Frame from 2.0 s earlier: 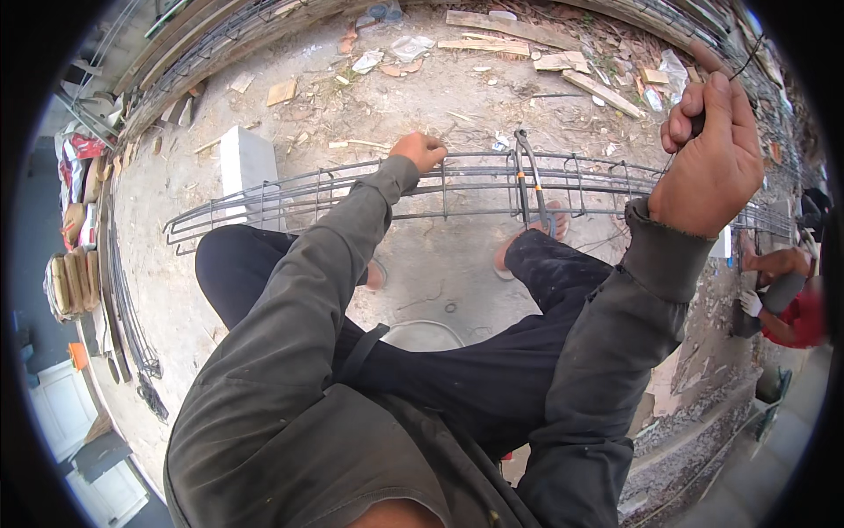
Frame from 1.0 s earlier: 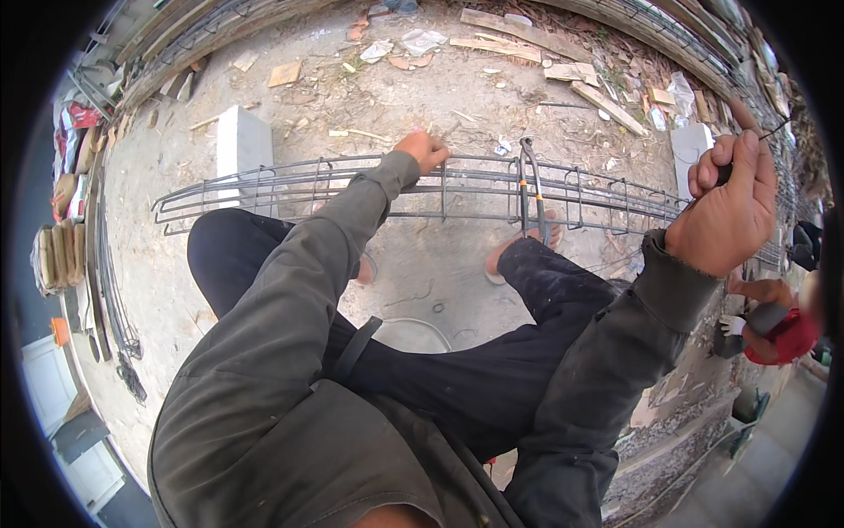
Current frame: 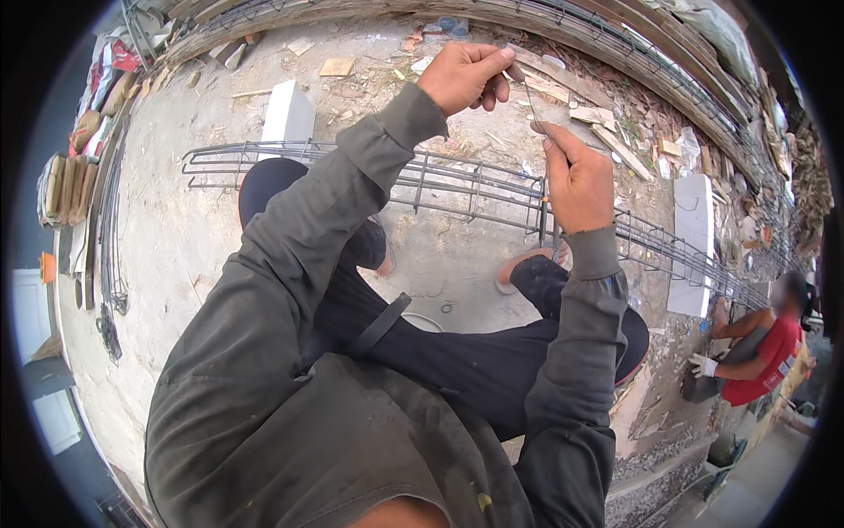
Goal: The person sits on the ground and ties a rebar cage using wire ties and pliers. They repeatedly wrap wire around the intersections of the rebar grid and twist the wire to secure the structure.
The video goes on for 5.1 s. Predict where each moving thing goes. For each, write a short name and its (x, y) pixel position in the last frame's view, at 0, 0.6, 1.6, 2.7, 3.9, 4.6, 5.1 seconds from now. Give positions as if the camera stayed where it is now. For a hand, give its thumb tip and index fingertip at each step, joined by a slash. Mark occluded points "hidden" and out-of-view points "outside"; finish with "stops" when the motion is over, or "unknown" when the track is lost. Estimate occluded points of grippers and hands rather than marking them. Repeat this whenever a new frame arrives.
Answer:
short piece of tie wire: (530, 100) (528, 78) (488, 175) (489, 169) (501, 173) (506, 172) (502, 178)
left hand: (518, 56)/(523, 81) (507, 35)/(515, 65) (481, 157)/(460, 166) (485, 167)/(478, 168) (491, 167)/(489, 164) stops
right hand: (550, 145)/(541, 131) (543, 117)/(538, 102) (502, 186)/(505, 193) (500, 166)/(506, 164) (500, 180)/(507, 182) (503, 182)/(512, 184) (498, 204)/(505, 180)

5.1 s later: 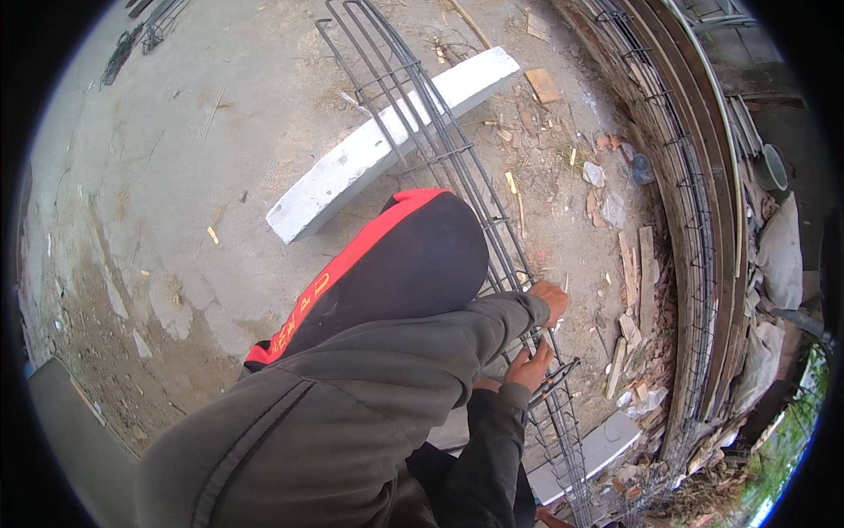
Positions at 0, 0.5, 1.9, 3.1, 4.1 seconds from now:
short piece of tie wire: (543, 333) (543, 330) (555, 326) (555, 312) (535, 303)
left hand: (548, 320)/(548, 312) (549, 318)/(548, 310) (549, 317)/(548, 311) (541, 315)/(546, 312) (541, 305)/(538, 295)
right hand: (521, 348)/(544, 337) (521, 356)/(538, 338) (550, 332)/(554, 334) (559, 317)/(567, 313) (531, 371)/(543, 381)

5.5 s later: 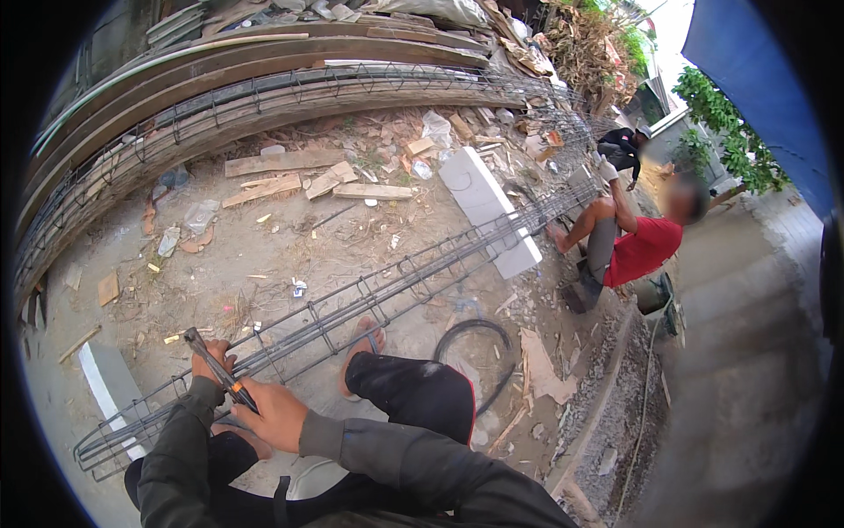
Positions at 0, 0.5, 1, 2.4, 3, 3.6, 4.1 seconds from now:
black pliers with orange bands: (220, 371) (226, 374) (224, 386) (303, 292) (398, 290) (304, 283) (269, 292)
left hand: (230, 357)/(226, 351) (227, 353)/(225, 351) (233, 350)/(228, 352) (257, 359)/(243, 349) (241, 348)/(247, 349) (281, 356)/(283, 370) (292, 350)/(299, 363)
right hand: (236, 409)/(246, 399) (245, 414)/(253, 400) (247, 420)/(256, 408) (327, 321)/(322, 321) (395, 283)/(388, 264) (336, 266)/(325, 265) (287, 274)/(272, 268)

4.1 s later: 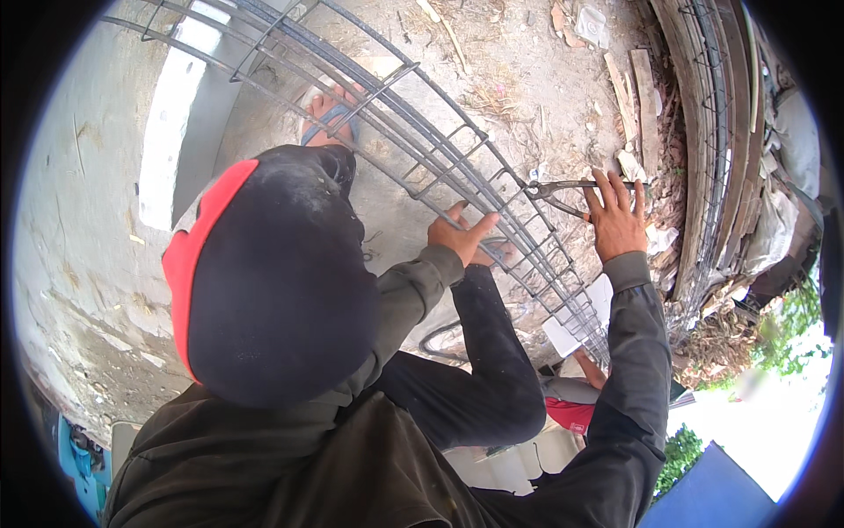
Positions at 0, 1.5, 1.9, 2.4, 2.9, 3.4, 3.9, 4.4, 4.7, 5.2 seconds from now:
black pliers with orange bands: (570, 194) (564, 202) (562, 207) (564, 185) (569, 207) (570, 193) (566, 206) (564, 187) (568, 195) (606, 233)
left hand: (497, 221)/(464, 207) (496, 218)/(473, 214) (498, 221)/(467, 214) (498, 219)/(468, 216) (499, 227)/(464, 218) (499, 223)/(468, 214) (500, 222)/(467, 215) (502, 222)/(468, 216) (500, 221)/(469, 215) (484, 227)/(444, 214)
right hand: (589, 213)/(590, 186) (582, 224)/(591, 217) (582, 242)/(596, 225) (595, 192)/(599, 160) (582, 239)/(614, 246) (601, 212)/(606, 174) (592, 241)/(615, 239) (602, 195)/(599, 167) (594, 207)/(609, 199) (584, 260)/(579, 268)

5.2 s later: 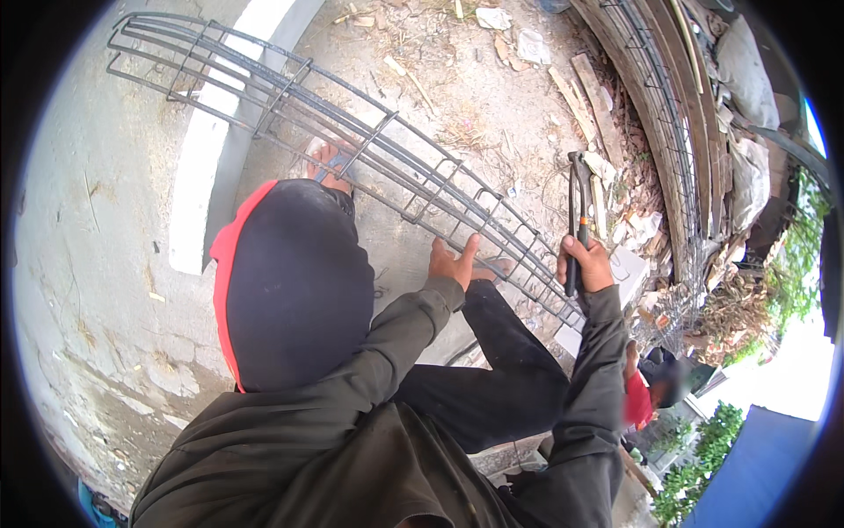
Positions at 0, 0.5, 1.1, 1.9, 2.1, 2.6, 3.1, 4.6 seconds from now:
black pliers with orange bands: (578, 211) (553, 284) (539, 269) (514, 253) stops
short piece of tie wire: hidden hidden hidden (518, 234) (522, 234) (549, 278) (571, 315) (540, 290)
left hand: (475, 239)/(440, 239) (540, 204)/(537, 206) (470, 114)/(461, 127) (511, 233)/(493, 235) (511, 226)/(492, 233) (532, 249)/(503, 256) (535, 295)/(494, 303) (511, 292)/(485, 302)
right hand: (564, 237)/(563, 248) (540, 311)/(516, 293) (519, 295)/(528, 248) (546, 249)/(532, 230) (536, 258)/(525, 251) (583, 310)/(573, 304) (624, 334)/(607, 331) (596, 292)/(586, 272)

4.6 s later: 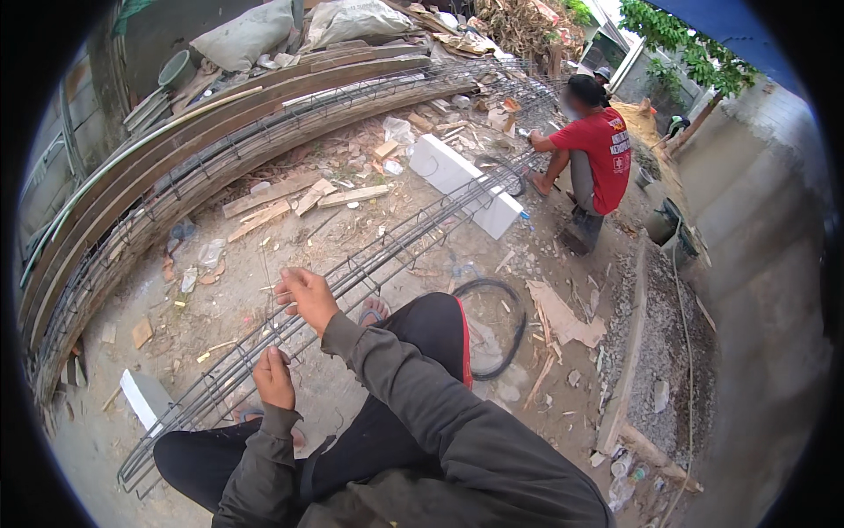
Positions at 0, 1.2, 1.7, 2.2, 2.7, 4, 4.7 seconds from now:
short piece of tie wire: (277, 323) hidden hidden hidden hidden (246, 275) (255, 287)
white bucket: hidden hidden (389, 486) (364, 513) hidden (281, 492) (281, 492)
left hand: (271, 348)/(288, 365) (307, 519)/(308, 517) (343, 506)/(348, 510) outside (133, 521)/(144, 521) (267, 371)/(262, 374) (255, 381)/(250, 385)
right hand: (283, 273)/(278, 277) (458, 364)/(462, 363) (392, 418)/(397, 417) (394, 428)/(400, 424) (499, 294)/(488, 280) (260, 299)/(257, 291) (263, 299)/(259, 292)

